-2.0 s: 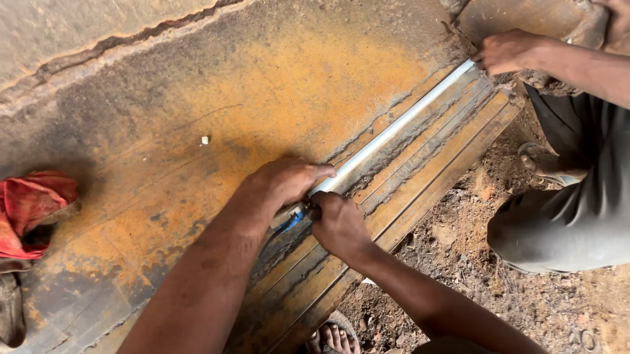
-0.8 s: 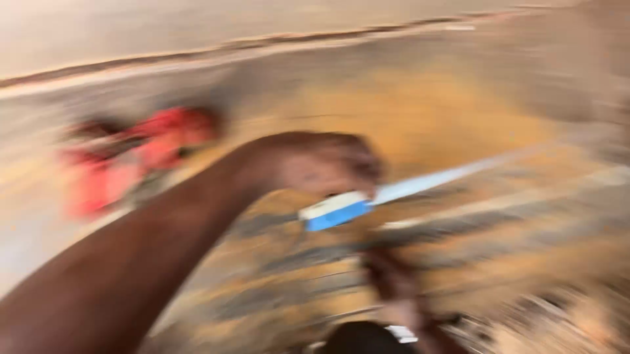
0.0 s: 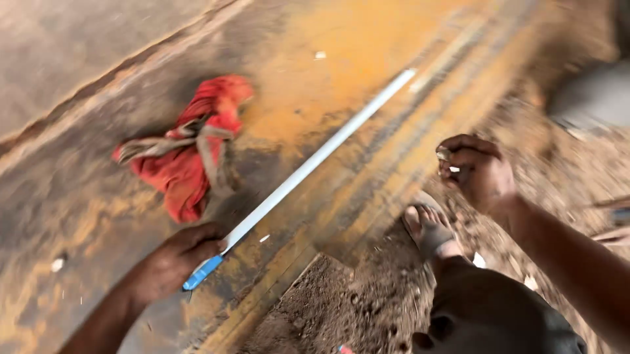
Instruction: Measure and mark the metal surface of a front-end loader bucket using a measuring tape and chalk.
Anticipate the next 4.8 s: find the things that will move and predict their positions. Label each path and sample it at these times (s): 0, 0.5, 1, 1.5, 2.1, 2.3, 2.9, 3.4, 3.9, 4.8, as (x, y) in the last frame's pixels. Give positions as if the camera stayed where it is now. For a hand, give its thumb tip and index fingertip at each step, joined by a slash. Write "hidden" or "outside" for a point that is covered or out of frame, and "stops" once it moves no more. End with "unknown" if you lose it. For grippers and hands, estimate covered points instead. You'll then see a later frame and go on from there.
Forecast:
blue and white measuring tape: (300, 174) (297, 174) (297, 159) (301, 150) (304, 163) (311, 161) (311, 167) (311, 170) (315, 161) (314, 158)
left hand: (221, 242)/(226, 245) (232, 257)/(225, 257) (204, 255)/(198, 255) (214, 257)/(205, 262) (202, 256)/(198, 249) (206, 251)/(204, 252) (222, 252)/(209, 259) (222, 250)/(214, 259) (225, 250)/(210, 257) (222, 248)/(207, 254)
right hand: (456, 159)/(445, 151) (310, 163)/(306, 147) (299, 158)/(298, 137) (312, 153)/(313, 152) (314, 158)/(321, 138) (317, 161)/(321, 141) (318, 160)/(330, 142) (323, 161)/(334, 141) stops

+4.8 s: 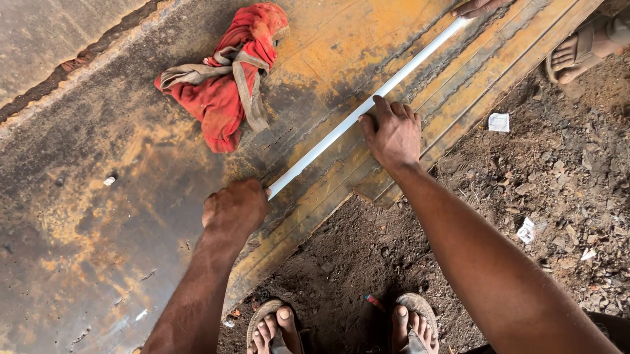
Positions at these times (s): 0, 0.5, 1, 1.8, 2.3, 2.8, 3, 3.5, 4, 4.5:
blue and white measuring tape: (358, 112) (360, 111) (360, 116) (359, 106) (366, 103) (378, 98) (375, 98) (389, 92) stops
small piece of white chalk: hidden hidden hidden hidden hidden (431, 73) (465, 56) (494, 38) hidden hidden
left hand: (267, 195)/(253, 201) (266, 191)/(253, 200) (267, 192)/(257, 198) (255, 196)/(293, 159) (257, 192)/(298, 162) (269, 196)/(306, 161) (272, 197)/(307, 162) (276, 192)/(319, 157) (281, 197)/(320, 156) (282, 187)/(320, 154)
right hand: (365, 117)/(379, 96) (366, 117)/(379, 97) (372, 119)/(381, 99) (365, 113)/(372, 93) (369, 113)/(376, 94) (433, 78)/(429, 76) (482, 49)/(473, 46) (497, 24)/(498, 20) (501, 19)/(499, 12) (500, 19)/(499, 24)

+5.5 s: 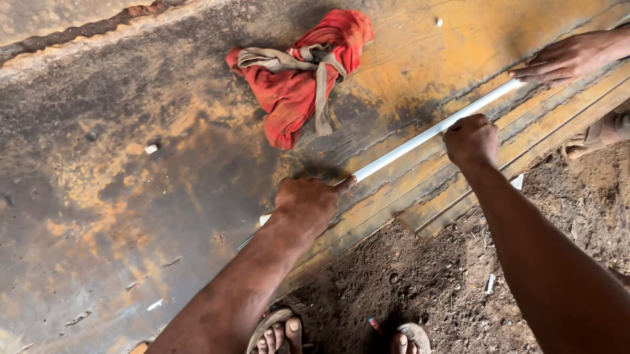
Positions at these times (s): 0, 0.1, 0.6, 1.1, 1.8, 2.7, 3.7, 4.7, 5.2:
blue and white measuring tape: (413, 144) (412, 145) (414, 150) (415, 153) (415, 142) (418, 144) (421, 139) (424, 137) (434, 142)
small piece of white chalk: hidden hidden hidden (359, 193) hidden (474, 136) (421, 178) (342, 236) (424, 177)
left hand: (302, 212)/(352, 180) (301, 211)/(352, 181) (310, 224)/(354, 184) (323, 217)/(324, 208) (312, 187)/(349, 179) (304, 197)/(349, 182) (312, 193)/(353, 180) (321, 213)/(317, 205) (324, 191)/(362, 180)
right hand: (453, 132)/(449, 135) (448, 137)/(445, 145) (417, 169)/(409, 182) (369, 197)/(361, 191) (467, 161)/(469, 150) (484, 139)/(483, 114) (421, 178)/(409, 176) (349, 235)/(330, 225) (433, 180)/(422, 174)

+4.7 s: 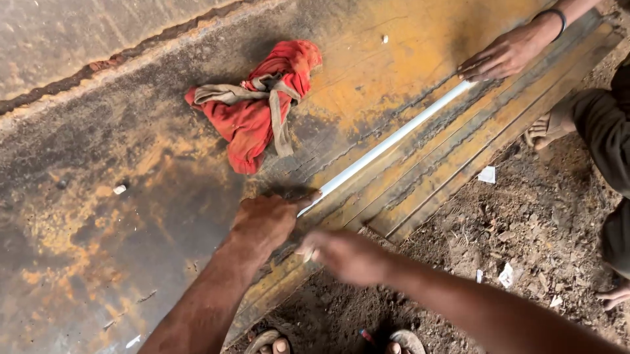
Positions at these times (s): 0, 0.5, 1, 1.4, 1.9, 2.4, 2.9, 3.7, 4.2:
blue and white measuring tape: (377, 150) (383, 156) (387, 148) (388, 145) (390, 145) (388, 148) (386, 149) (386, 157) (382, 156)
small piece of white chalk: (308, 255) (377, 192) (457, 120) (458, 113) hidden hidden hidden hidden hidden
left hand: (285, 235)/(281, 226) (282, 215)/(320, 199) (285, 217)/(323, 194) (283, 218)/(325, 192) (285, 217)/(329, 190) (287, 217)/(323, 195) (294, 210)/(330, 194) (302, 211)/(333, 203) (302, 217)/(309, 211)
right hand: (315, 254)/(297, 245) (385, 194)/(375, 189) (460, 125)/(458, 120) (461, 114)/(460, 111) (466, 105)/(464, 113) (452, 124)/(447, 135) (424, 140)/(420, 148) (381, 173)/(376, 177) (350, 192)/(344, 195)

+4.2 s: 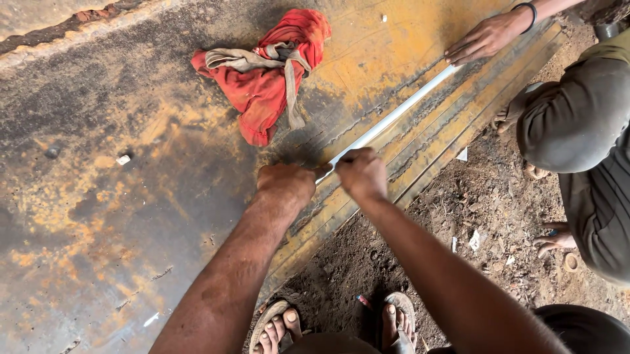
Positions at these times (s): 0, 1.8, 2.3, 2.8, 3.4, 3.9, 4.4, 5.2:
blue and white measuring tape: (379, 127) hidden hidden (210, 239) (143, 328) (186, 304) (157, 295) (202, 294)
small piece of white chalk: hidden (336, 192) (376, 151) hidden hidden outside hidden hidden
right hand: (346, 164)/(339, 168) (354, 168)/(335, 158) (384, 154)/(364, 141) (397, 340)/(384, 318) outside outside outside outside

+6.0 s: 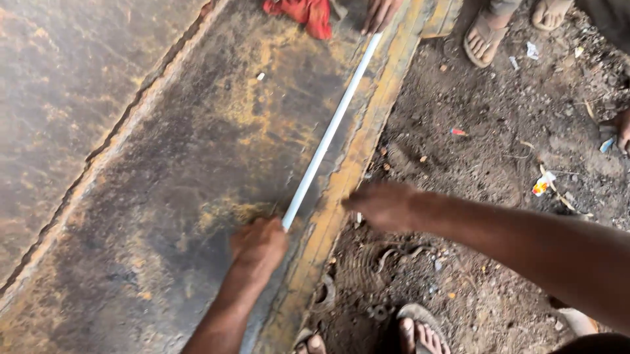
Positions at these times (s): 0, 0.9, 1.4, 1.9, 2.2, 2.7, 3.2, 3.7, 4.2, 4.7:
blue and white measuring tape: (328, 137) (329, 132) (324, 139) (321, 141) (321, 144) (320, 150) (317, 152) (319, 151) (320, 151) (322, 157)
small piece of white chalk: (358, 217) (307, 209) (306, 214) (302, 219) (305, 215) (306, 217) (318, 202) (309, 208) (304, 206) (376, 125)
left hand: (280, 234)/(275, 239) (263, 235)/(288, 206) (259, 231)/(290, 200) (262, 233)/(291, 198) (262, 234)/(289, 199) (270, 235)/(289, 201) (263, 234)/(292, 199) (268, 234)/(290, 196) (270, 236)/(294, 200) (267, 240)/(292, 207)
right hand: (379, 212)/(345, 207) (313, 210)/(305, 201) (317, 213)/(305, 207) (312, 222)/(303, 211) (317, 213)/(303, 208) (317, 217)/(306, 212) (330, 196)/(319, 198) (316, 207)/(307, 206) (314, 206)/(303, 200) (377, 129)/(374, 120)

